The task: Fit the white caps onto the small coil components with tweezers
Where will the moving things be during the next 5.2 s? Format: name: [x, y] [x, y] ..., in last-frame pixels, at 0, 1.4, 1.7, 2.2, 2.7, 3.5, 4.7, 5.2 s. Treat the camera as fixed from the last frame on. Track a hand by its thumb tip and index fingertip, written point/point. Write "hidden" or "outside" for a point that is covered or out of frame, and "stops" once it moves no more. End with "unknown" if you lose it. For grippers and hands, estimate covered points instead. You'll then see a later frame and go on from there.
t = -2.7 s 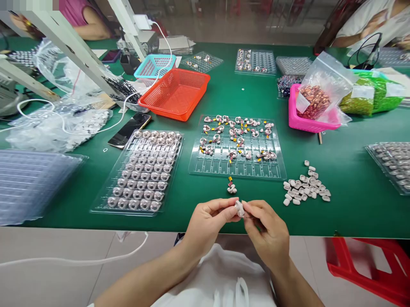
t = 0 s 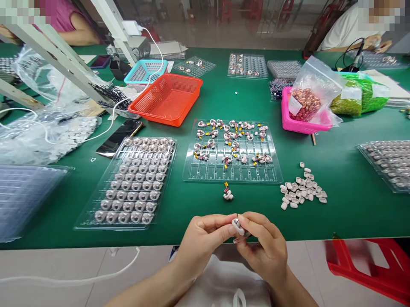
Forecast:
metal tweezers: [242, 238] [246, 243] [250, 243] [259, 250] [268, 257] [246, 258] [231, 251] [238, 239]
white earbud component with cap: [238, 227] [232, 255] [235, 254] [245, 250] [239, 250] [233, 238] [216, 237] [117, 144]
left hand: [240, 227]/[240, 219] [237, 253]/[233, 228] [241, 248]/[236, 225] [252, 268]/[254, 222] [242, 253]/[248, 226] [235, 224]/[233, 231] [216, 228]/[217, 228] [116, 144]/[122, 143]
right hand: [243, 231]/[238, 222] [236, 252]/[229, 249] [235, 252]/[228, 248] [243, 252]/[237, 241] [240, 248]/[232, 241] [237, 237]/[234, 225] [227, 244]/[216, 227] [230, 236]/[220, 225]

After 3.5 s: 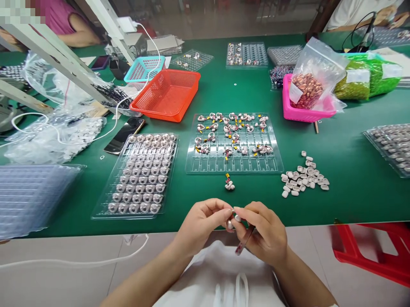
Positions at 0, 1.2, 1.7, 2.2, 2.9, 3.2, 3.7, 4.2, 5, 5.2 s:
metal tweezers: [245, 239] [232, 233] [238, 223] [239, 225] [260, 199] [234, 188] [251, 194] [249, 200] [249, 200] [250, 203]
white earbud component with cap: [233, 222] [218, 221] [122, 141] hidden hidden hidden hidden hidden hidden hidden
white earbud component with wires and yellow tab: [229, 184] [229, 184] [229, 184] [229, 184] [229, 184] [229, 185] [236, 198] [231, 202] stops
left hand: [235, 210]/[233, 216] [216, 213]/[219, 214] [121, 141]/[126, 139] [141, 145]/[141, 145] [165, 172]/[172, 161] [222, 199]/[225, 185] [234, 209]/[236, 195] [229, 203]/[230, 201] [235, 211]/[233, 200] [235, 209]/[234, 200]
right hand: [238, 221]/[234, 210] [229, 227]/[217, 212] [231, 221]/[221, 211] [232, 223]/[224, 214] [250, 195]/[242, 191] [232, 187]/[227, 188] [240, 195]/[238, 197] [237, 202]/[233, 197] [239, 201]/[235, 202] [240, 203]/[237, 204]

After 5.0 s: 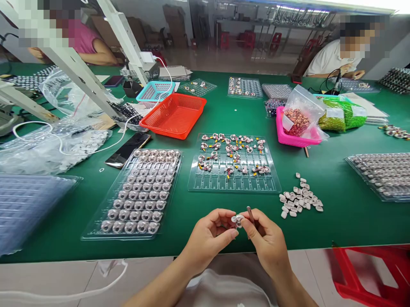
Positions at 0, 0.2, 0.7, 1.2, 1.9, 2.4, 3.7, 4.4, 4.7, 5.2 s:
metal tweezers: [252, 219] [254, 222] [251, 225] [253, 224] [250, 227] [247, 225] [253, 233] [254, 236] [255, 237] [256, 245]
white earbud component with wires and yellow tab: [238, 220] [238, 220] [236, 219] [237, 218] [235, 228] [236, 233] [239, 226] [238, 230] [238, 231] [235, 244]
left hand: [240, 230]/[237, 218] [241, 228]/[237, 219] [235, 227]/[234, 215] [232, 228]/[233, 217] [233, 228]/[232, 223] [231, 230]/[234, 227] [236, 228]/[240, 222] [237, 233]/[242, 226] [237, 235]/[242, 228] [236, 248]/[235, 240]
right hand: [243, 219]/[239, 220] [244, 222]/[241, 223] [243, 224]/[239, 221] [244, 223]/[242, 220] [240, 229]/[237, 229] [240, 230]/[236, 233] [244, 231]/[241, 227] [242, 234]/[239, 230] [240, 234]/[238, 233] [240, 246]/[236, 246]

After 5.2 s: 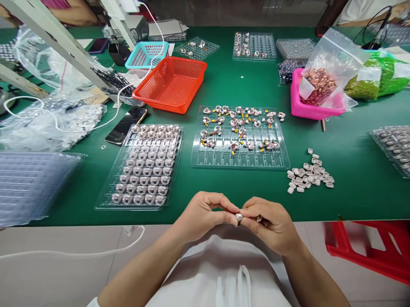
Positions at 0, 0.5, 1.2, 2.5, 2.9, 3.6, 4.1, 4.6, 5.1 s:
metal tweezers: [260, 219] [259, 216] [262, 207] [272, 230] [259, 229] [259, 216] [264, 206] [261, 204] [267, 207]
white earbud component with wires and yellow tab: [239, 217] [239, 215] [242, 205] [238, 218] [238, 217] [244, 213] [247, 216] [244, 213] [241, 209]
left hand: [239, 221]/[239, 214] [241, 220]/[240, 206] [241, 222]/[238, 219] [235, 216]/[245, 214] [231, 212]/[245, 211] [240, 220]/[253, 208] [240, 220]/[261, 212] [240, 216]/[260, 208] [241, 208]/[244, 200]
right hand: [244, 219]/[240, 219] [244, 216]/[238, 217] [250, 204]/[244, 199] [257, 220]/[252, 212] [242, 225]/[246, 217] [248, 215]/[248, 218] [249, 215]/[250, 221] [247, 208]/[244, 215] [252, 210]/[250, 215]

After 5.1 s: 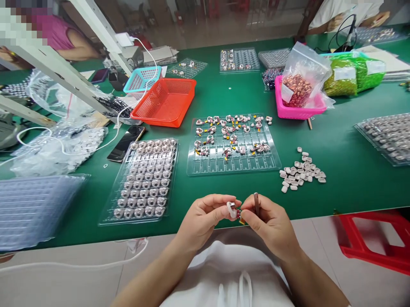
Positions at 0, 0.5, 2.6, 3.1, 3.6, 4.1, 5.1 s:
metal tweezers: [258, 206] [251, 208] [251, 221] [249, 224] [247, 220] [246, 206] [240, 201]
white earbud component with wires and yellow tab: [233, 211] [232, 213] [233, 218] [230, 218] [233, 215] [237, 206] [234, 207]
left hand: [231, 209]/[234, 202] [233, 210]/[237, 204] [241, 224]/[237, 210] [239, 217]/[234, 213] [240, 215]/[240, 214] [236, 214]/[233, 203] [229, 211]/[234, 209]
right hand: [243, 211]/[243, 216] [239, 211]/[239, 220] [242, 223]/[235, 218] [242, 220]/[229, 219] [240, 220]/[237, 223] [237, 209]/[239, 215] [233, 205]/[236, 213]

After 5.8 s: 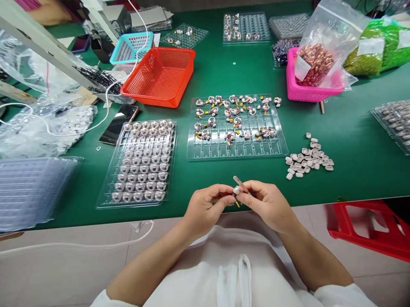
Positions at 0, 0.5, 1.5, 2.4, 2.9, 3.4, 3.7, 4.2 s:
metal tweezers: [243, 188] [242, 209] [251, 202] [236, 211] [298, 198] [277, 205] [274, 203] [274, 207]
white earbud component with wires and yellow tab: [236, 193] [236, 195] [233, 194] [229, 201] [226, 192] stops
left hand: [233, 198]/[237, 195] [236, 198]/[236, 195] [232, 197]/[236, 194] [234, 201]/[236, 200] [232, 187]/[230, 185] stops
right hand: [237, 192]/[239, 201] [244, 204]/[234, 202] [240, 199]/[234, 199] [243, 206]/[232, 209] [283, 197]/[265, 187] [263, 205]/[256, 196] [260, 204]/[253, 194] [262, 207]/[254, 200]

